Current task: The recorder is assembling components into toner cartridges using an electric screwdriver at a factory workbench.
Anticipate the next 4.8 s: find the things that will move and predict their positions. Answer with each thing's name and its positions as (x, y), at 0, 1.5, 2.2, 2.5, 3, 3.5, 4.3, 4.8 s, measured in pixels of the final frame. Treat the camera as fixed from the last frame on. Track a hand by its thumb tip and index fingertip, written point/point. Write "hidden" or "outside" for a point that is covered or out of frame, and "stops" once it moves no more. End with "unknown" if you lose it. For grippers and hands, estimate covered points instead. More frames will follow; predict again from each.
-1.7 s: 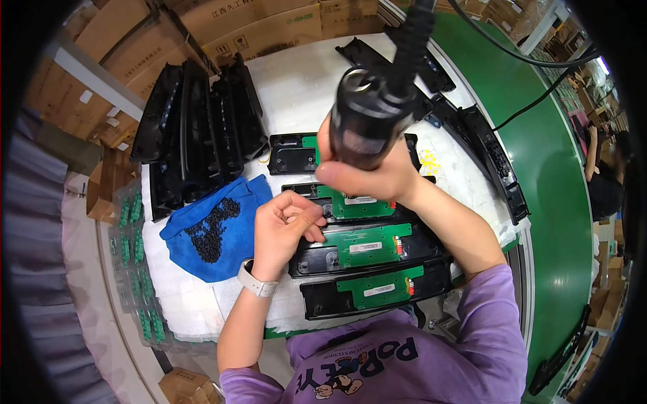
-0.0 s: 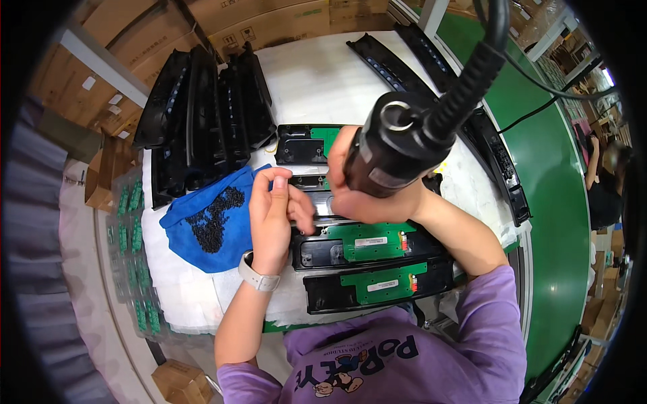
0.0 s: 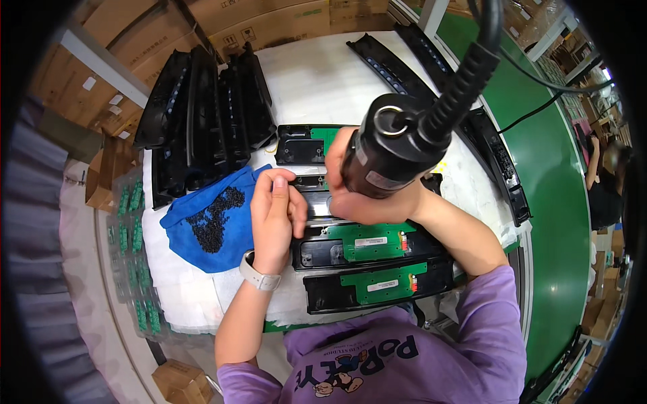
black electric screwdriver: (389, 149) (391, 83) (323, 94) (338, 104) (494, 66) (520, 83) (488, 100) (486, 95)
left hand: (280, 176)/(291, 179) (331, 204)/(307, 162) (319, 199)/(309, 166) (316, 199)/(309, 167) (363, 266)/(358, 204) (409, 294)/(417, 237) (210, 225)/(205, 225) (242, 191)/(254, 185)
right hand: (332, 203)/(339, 173) (353, 89)/(342, 81) (285, 146)/(296, 134) (296, 155)/(301, 128) (437, 100)/(417, 58) (473, 113)/(443, 59) (424, 151)/(414, 92) (418, 146)/(409, 99)

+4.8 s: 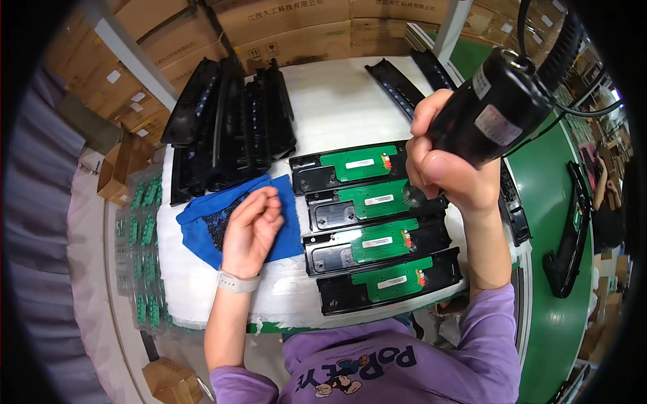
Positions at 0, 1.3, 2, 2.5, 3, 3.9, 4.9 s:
black electric screwdriver: (477, 119) (457, 151) (433, 105) (413, 105) (465, 129) (450, 108) (446, 123)
left hand: (261, 195)/(273, 191) (350, 223)/(351, 213) (313, 189)/(322, 211) (321, 194)/(326, 202) (343, 212)/(349, 214) (307, 192)/(320, 187) (323, 197)/(326, 194)
right hand: (419, 160)/(415, 122) (495, 139)/(446, 104) (397, 117)/(398, 103) (377, 128)/(387, 121) (470, 113)/(427, 99) (418, 117)/(411, 107) (410, 149)/(404, 129)

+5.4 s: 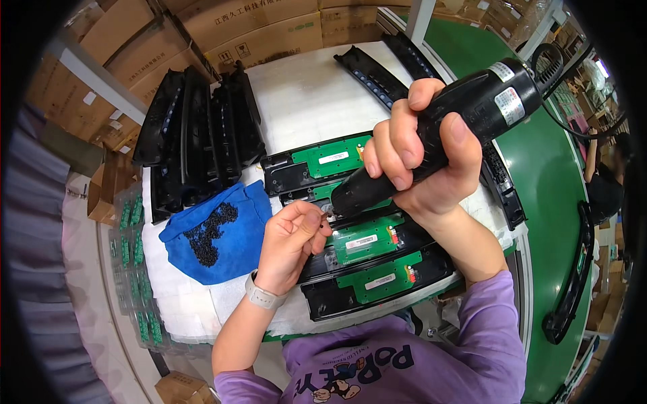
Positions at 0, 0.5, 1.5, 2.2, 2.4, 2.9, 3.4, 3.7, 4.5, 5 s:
black electric screwdriver: (441, 135) (449, 146) (420, 133) (411, 149) (457, 146) (447, 160) (456, 136) (445, 123) (473, 142) (478, 177)
left hand: (315, 212)/(322, 213) (317, 215)/(323, 214) (317, 219)/(318, 210) (305, 202)/(307, 201) (320, 213)/(324, 209) (337, 230)/(339, 222) (314, 210)/(327, 203) (289, 200)/(304, 193) (305, 204)/(307, 204) (330, 224)/(338, 218)
right hand: (457, 116)/(419, 95) (479, 147)/(421, 112) (372, 158)/(374, 134) (361, 181)/(365, 156) (470, 139)/(431, 117) (471, 136)/(440, 123) (457, 121)/(426, 112) (409, 139)/(402, 122) (420, 174)/(415, 147) (509, 181)/(460, 144)

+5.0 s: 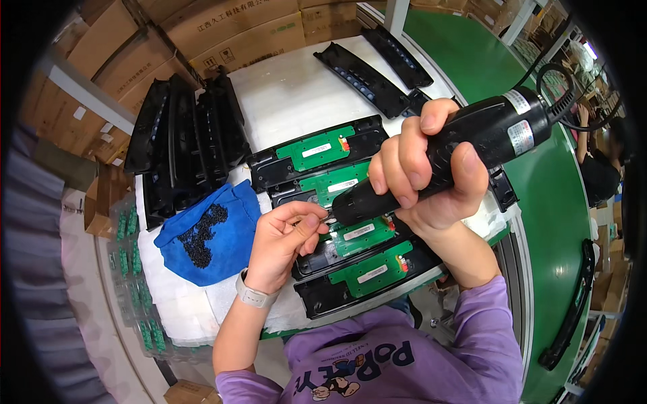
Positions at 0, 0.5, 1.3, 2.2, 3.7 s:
black electric screwdriver: (450, 151) (441, 154) (387, 135) (436, 146) (390, 163)
left hand: (315, 216)/(324, 210) (318, 221)/(326, 220) (291, 198)/(304, 196) (320, 217)/(320, 220) (282, 196)/(292, 193)
right hand: (482, 152)/(429, 121) (480, 149)/(425, 122) (337, 170)/(340, 150) (467, 128)/(422, 107) (329, 217)/(337, 183)

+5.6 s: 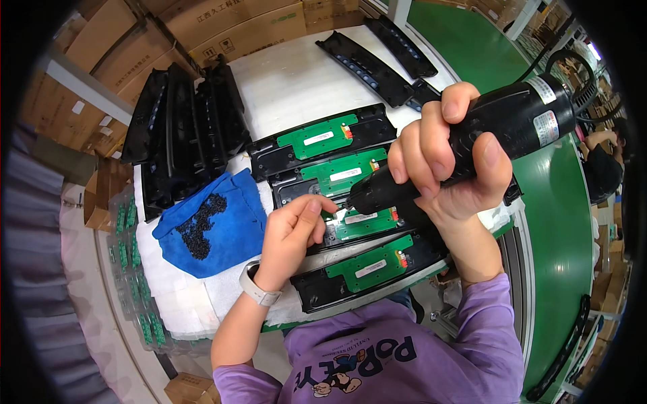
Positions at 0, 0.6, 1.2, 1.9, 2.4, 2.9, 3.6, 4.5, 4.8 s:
black electric screwdriver: (470, 139) (448, 131) (466, 148) (470, 150) (457, 128) (447, 76) (414, 67) (470, 137) (471, 141)
left hand: (322, 203)/(335, 213) (231, 179)/(235, 181) (291, 190)/(313, 201) (322, 208)/(331, 215) (319, 207)/(330, 209) (281, 196)/(279, 181) (283, 192)/(291, 185) (320, 213)/(327, 223) (317, 209)/(330, 225)
right hand: (492, 143)/(454, 106) (467, 131)/(426, 105) (513, 143)/(469, 101) (496, 159)/(447, 117) (477, 109)/(431, 91) (412, 77)/(413, 76) (380, 80)/(391, 88) (497, 129)/(452, 101) (507, 131)/(465, 101)

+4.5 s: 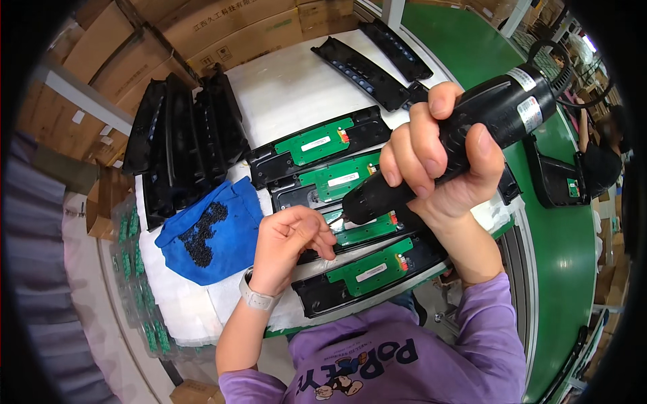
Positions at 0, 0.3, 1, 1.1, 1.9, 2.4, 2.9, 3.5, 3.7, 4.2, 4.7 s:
black electric screwdriver: (460, 139) (462, 143) (454, 114) (445, 107) (399, 119) (473, 109) (490, 125) (482, 120) (473, 123) (449, 145) (449, 153)
left hand: (318, 219)/(325, 229) (314, 215)/(328, 231) (355, 250)/(346, 217) (360, 256)/(352, 214) (353, 249)/(351, 224) (385, 296)/(385, 239) (374, 273)/(373, 230) (195, 236)/(193, 234) (198, 233)/(201, 231) (282, 202)/(299, 201) (286, 216)/(304, 218)
right hand: (487, 129)/(441, 104) (498, 131)/(454, 103) (442, 117)/(404, 106) (407, 132)/(389, 117) (355, 171)/(365, 150) (498, 116)/(457, 93) (543, 124)/(500, 88) (505, 131)/(460, 99) (480, 141)/(438, 109) (454, 185)/(405, 136) (472, 186)/(417, 136)

